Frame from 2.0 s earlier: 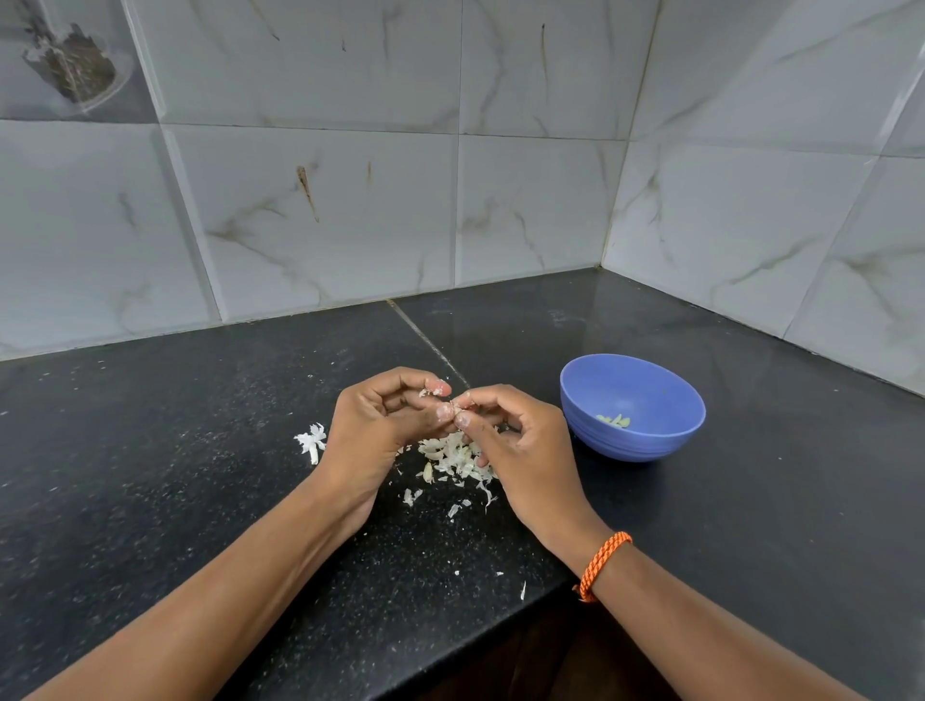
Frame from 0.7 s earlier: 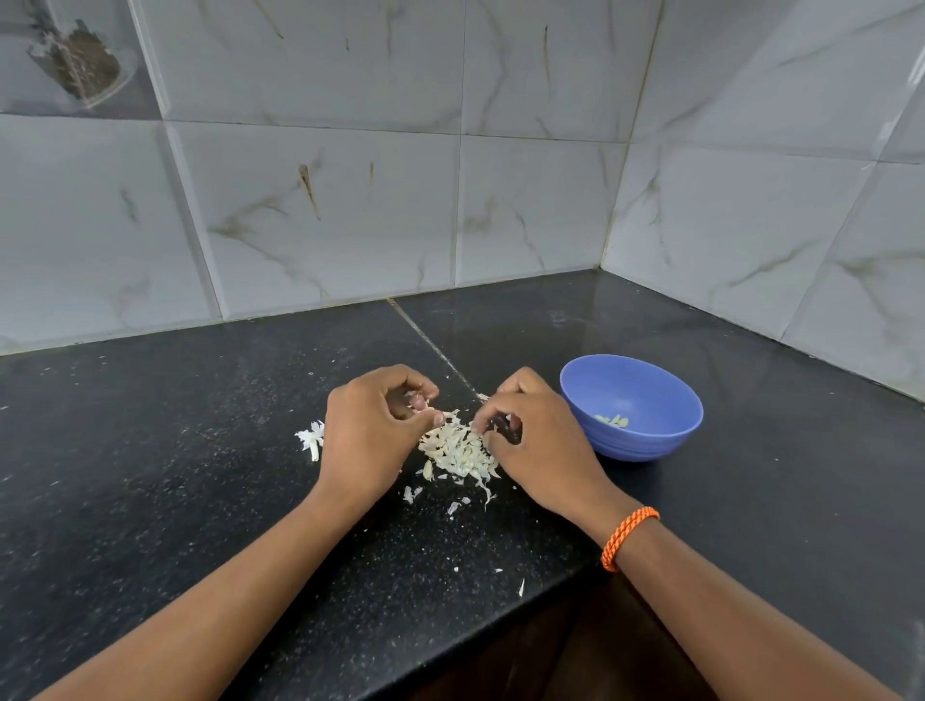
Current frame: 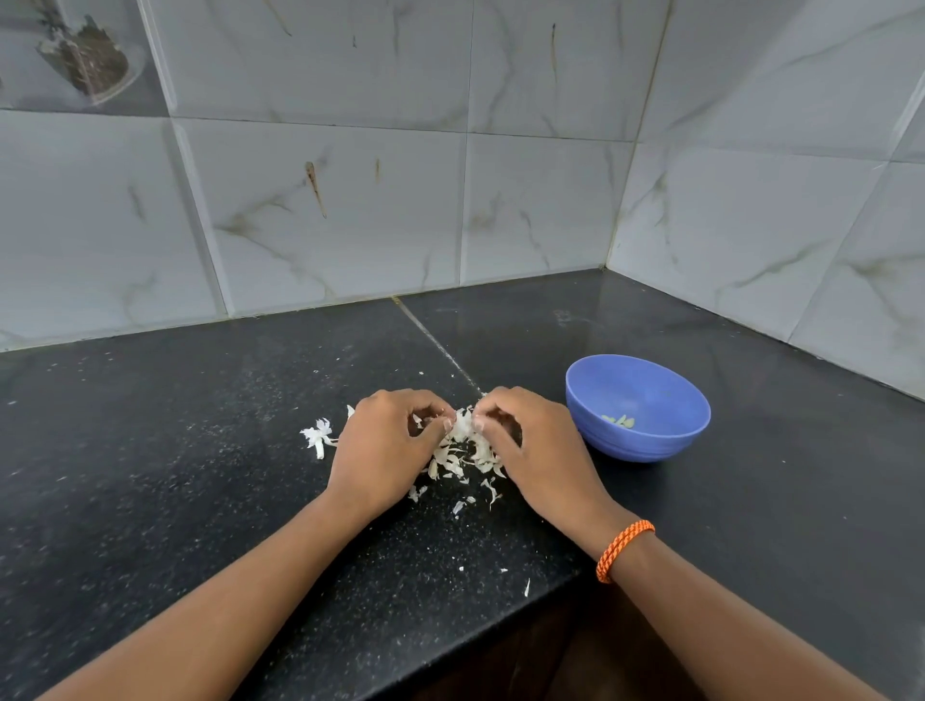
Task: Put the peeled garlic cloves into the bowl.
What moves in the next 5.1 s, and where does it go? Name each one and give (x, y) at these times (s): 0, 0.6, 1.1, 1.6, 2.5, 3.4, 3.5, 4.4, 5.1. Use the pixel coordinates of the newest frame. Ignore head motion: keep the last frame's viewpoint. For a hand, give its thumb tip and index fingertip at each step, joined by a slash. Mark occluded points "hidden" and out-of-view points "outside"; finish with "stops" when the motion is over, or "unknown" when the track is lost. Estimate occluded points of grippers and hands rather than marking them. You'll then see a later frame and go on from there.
small garlic clove: hidden (484, 416) (460, 404) (461, 408) (467, 414) (478, 414) (481, 411) (473, 409) (461, 410)
left hand: (447, 416)/(454, 420) (448, 407)/(458, 400) (454, 406)/(455, 410) (462, 414)/(449, 418) (468, 414)/(463, 414) (464, 414)/(466, 417) (465, 415)/(467, 416) (469, 414)/(464, 397) (460, 422)/(448, 386)
right hand: (479, 417)/(476, 425) (496, 416)/(493, 396) (497, 396)/(481, 395) (484, 409)/(478, 395) (477, 417)/(465, 376) (490, 402)/(484, 384) (495, 391)/(482, 385) (475, 409)/(474, 379) (488, 417)/(482, 367)

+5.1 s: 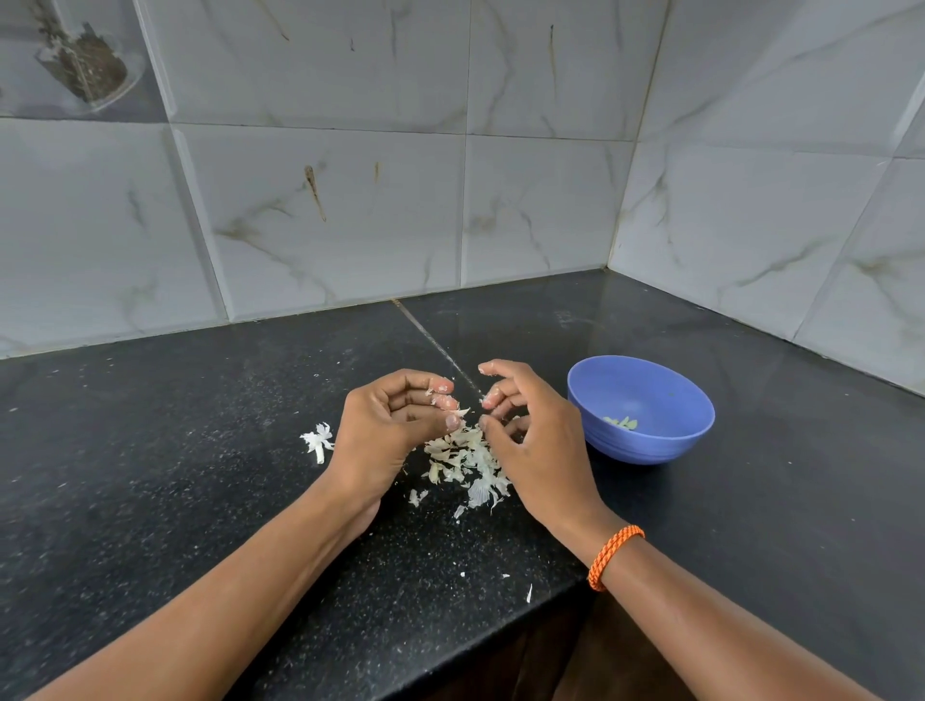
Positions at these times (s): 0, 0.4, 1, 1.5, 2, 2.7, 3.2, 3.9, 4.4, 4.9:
small garlic clove: (461, 413) (461, 417) (474, 407) (489, 402) (600, 377) hidden hidden hidden hidden hidden
left hand: (461, 426)/(448, 389) (467, 428)/(451, 394) (445, 404)/(446, 392) (450, 420)/(454, 406) (424, 411)/(430, 406) (407, 406)/(417, 401) (417, 409)/(430, 405) (452, 416)/(445, 419) (447, 413)/(445, 407) (455, 421)/(454, 409)
right hand: (489, 420)/(482, 370) (473, 415)/(482, 363) (496, 396)/(500, 338) (504, 386)/(500, 328) (628, 355)/(594, 333) (429, 469)/(420, 469) (433, 446)/(425, 452) (481, 399)/(472, 398) (478, 406)/(459, 391) (484, 401)/(470, 377)

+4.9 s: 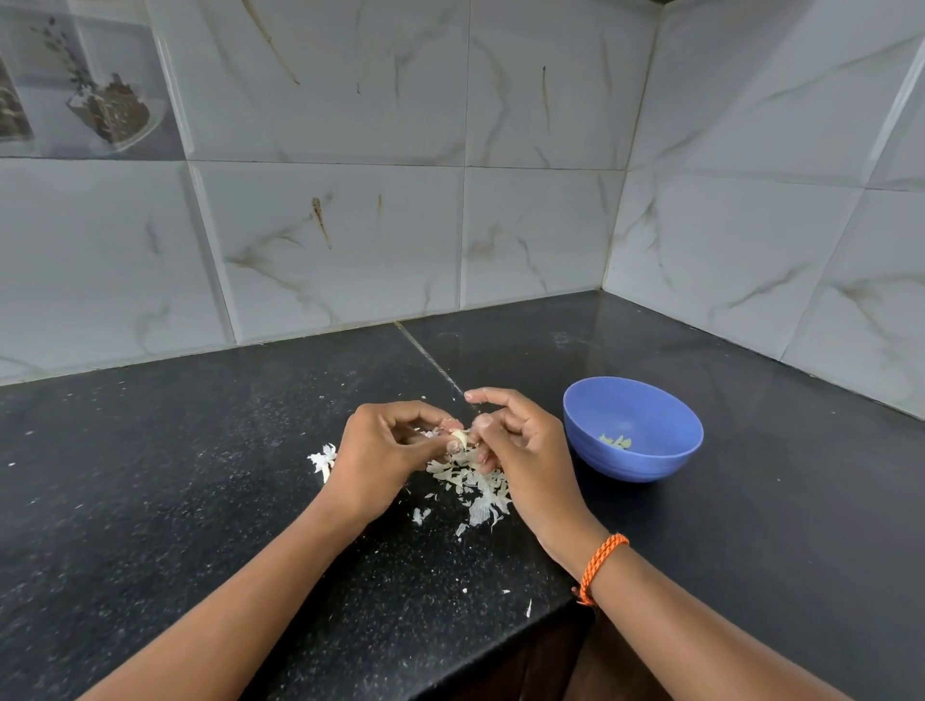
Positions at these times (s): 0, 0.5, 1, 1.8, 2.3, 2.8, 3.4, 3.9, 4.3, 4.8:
left hand: (456, 441)/(455, 430) (452, 424)/(449, 435) (452, 418)/(452, 442) (421, 411)/(430, 414) (410, 407)/(421, 410) (456, 445)/(464, 423) (464, 439)/(466, 444) (461, 441)/(463, 440) (462, 437)/(462, 434) (458, 430)/(456, 436)
right hand: (484, 422)/(470, 399) (471, 444)/(459, 419) (466, 432)/(461, 419) (442, 477)/(438, 492) (455, 426)/(457, 448) (472, 439)/(474, 438) (478, 428)/(474, 435) (479, 431)/(470, 440) (490, 418)/(477, 434) (475, 433)/(467, 428)

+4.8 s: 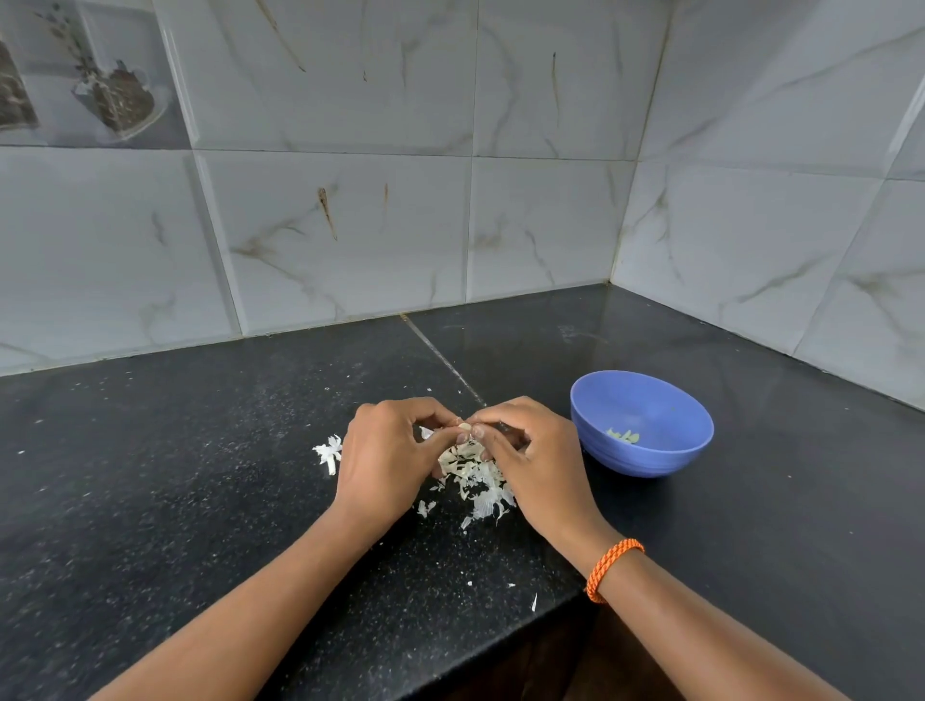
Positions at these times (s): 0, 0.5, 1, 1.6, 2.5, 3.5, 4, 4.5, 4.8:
left hand: (464, 422)/(462, 429) (458, 419)/(457, 428) (464, 416)/(459, 426) (454, 425)/(459, 401) (461, 422)/(460, 427) (470, 430)/(467, 437) stops
right hand: (481, 427)/(473, 421) (478, 428)/(468, 409) (481, 424)/(480, 416) (485, 424)/(486, 412) (486, 428)/(485, 419) (490, 423)/(491, 409) (483, 428)/(473, 420) stops

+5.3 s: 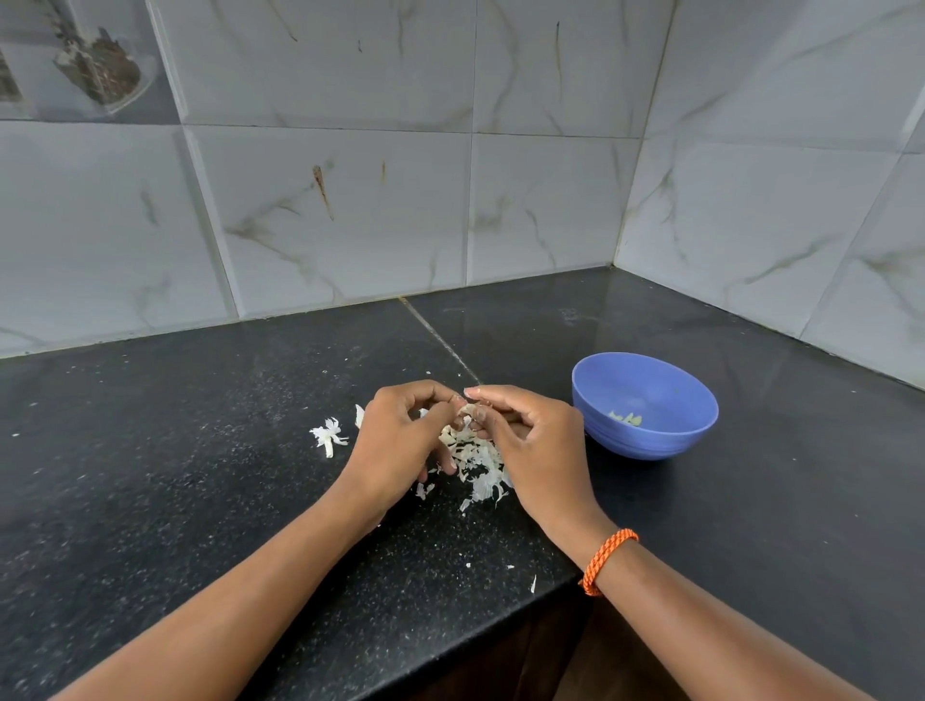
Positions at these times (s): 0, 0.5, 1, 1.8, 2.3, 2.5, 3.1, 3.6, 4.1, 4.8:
left hand: (454, 408)/(463, 417) (463, 405)/(462, 416) (455, 404)/(453, 406) (447, 411)/(444, 406) (466, 412)/(465, 408) (464, 409)/(464, 406) (471, 414)/(477, 414) (469, 417)/(475, 420) (473, 404)/(479, 409) (464, 399)/(473, 399)
right hand: (481, 410)/(475, 389) (484, 408)/(473, 398) (493, 403)/(487, 385) (475, 416)/(486, 383) (474, 413)/(491, 384) (481, 411)/(478, 395) (481, 413)/(481, 412) (476, 419)/(482, 417) (482, 406)/(482, 404) (488, 402)/(482, 392)

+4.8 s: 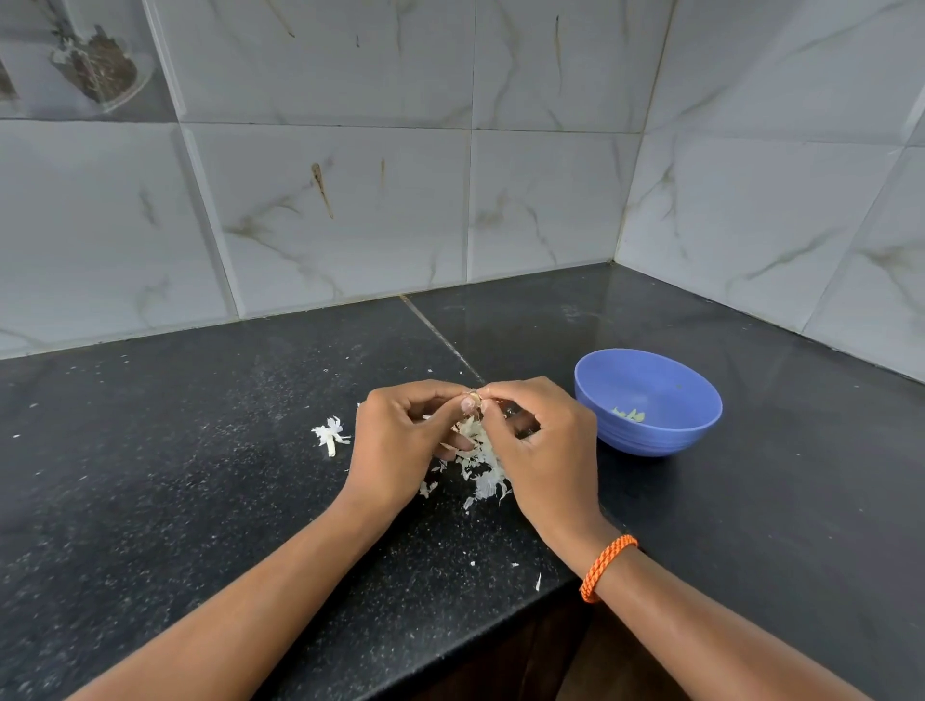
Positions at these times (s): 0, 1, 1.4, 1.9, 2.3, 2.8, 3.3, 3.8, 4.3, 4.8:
small garlic clove: (476, 399) (485, 403) (485, 406) (469, 400) (461, 400) (468, 397) (475, 408) (475, 408) (536, 353) hidden
left hand: (467, 397)/(475, 397) (474, 402)/(488, 408) (476, 405)/(485, 407) (460, 390)/(469, 392) (454, 385)/(458, 387) (462, 406)/(463, 395) (473, 414)/(465, 402) (474, 418)/(462, 411) (445, 405)/(454, 387) (445, 398)/(446, 395)
right hand: (490, 400)/(485, 390) (481, 405)/(497, 416) (484, 403)/(494, 415) (505, 395)/(487, 396) (480, 409)/(483, 400) (496, 392)/(493, 357) (480, 408)/(510, 338) (482, 402)/(507, 340) (555, 340)/(552, 278) (591, 328)/(589, 309)

